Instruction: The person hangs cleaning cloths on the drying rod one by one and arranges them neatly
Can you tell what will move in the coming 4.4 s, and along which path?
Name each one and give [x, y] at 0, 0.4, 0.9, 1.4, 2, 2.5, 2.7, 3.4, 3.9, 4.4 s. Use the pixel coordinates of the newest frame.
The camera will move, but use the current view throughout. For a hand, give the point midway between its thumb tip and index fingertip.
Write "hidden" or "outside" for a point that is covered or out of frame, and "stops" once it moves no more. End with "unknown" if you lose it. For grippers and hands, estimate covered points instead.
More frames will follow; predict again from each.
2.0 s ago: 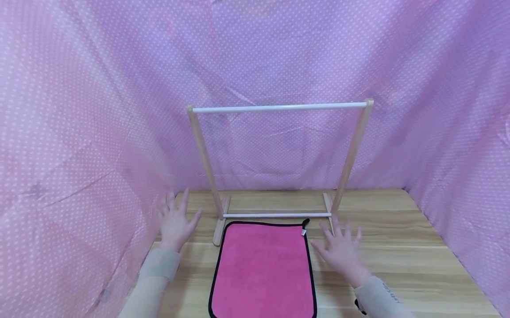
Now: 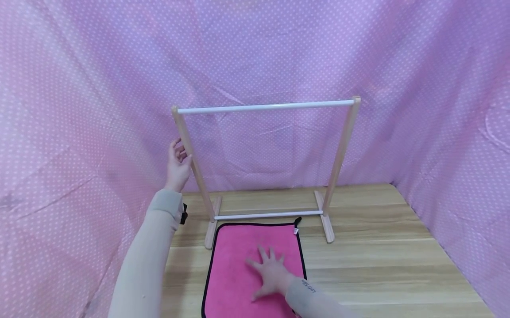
pink cleaning cloth with black trim: [256, 270] [256, 270] [256, 270] [256, 269] [257, 269] [257, 266] [258, 264] [260, 247] [253, 223] [254, 202]
right hand: [245, 283] [248, 283] [248, 285] [258, 280] [261, 276] [260, 268] [259, 264] [258, 242] [254, 221] [256, 199]

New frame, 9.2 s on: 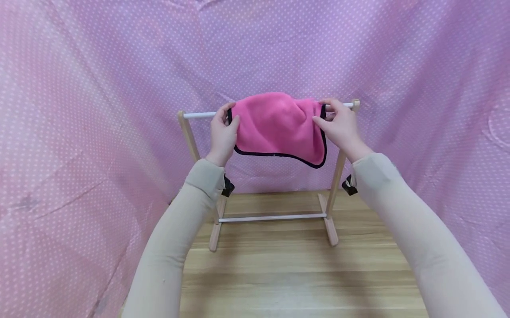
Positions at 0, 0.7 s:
pink cleaning cloth with black trim: [277, 126] [274, 107]
left hand: [234, 108] [212, 80]
right hand: [317, 107] [329, 82]

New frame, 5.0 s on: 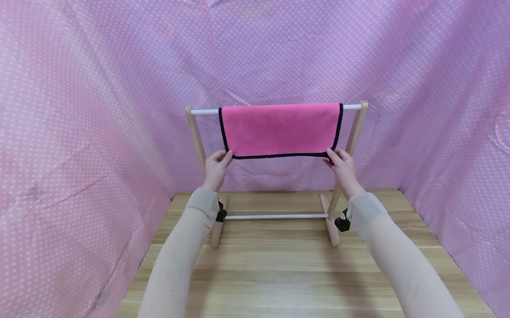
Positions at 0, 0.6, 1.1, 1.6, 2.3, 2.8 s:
left hand: [229, 151] [226, 148] [226, 147] [227, 151] [224, 151] [224, 166]
right hand: [327, 149] [328, 149] [327, 153] [331, 152] [332, 152] [337, 168]

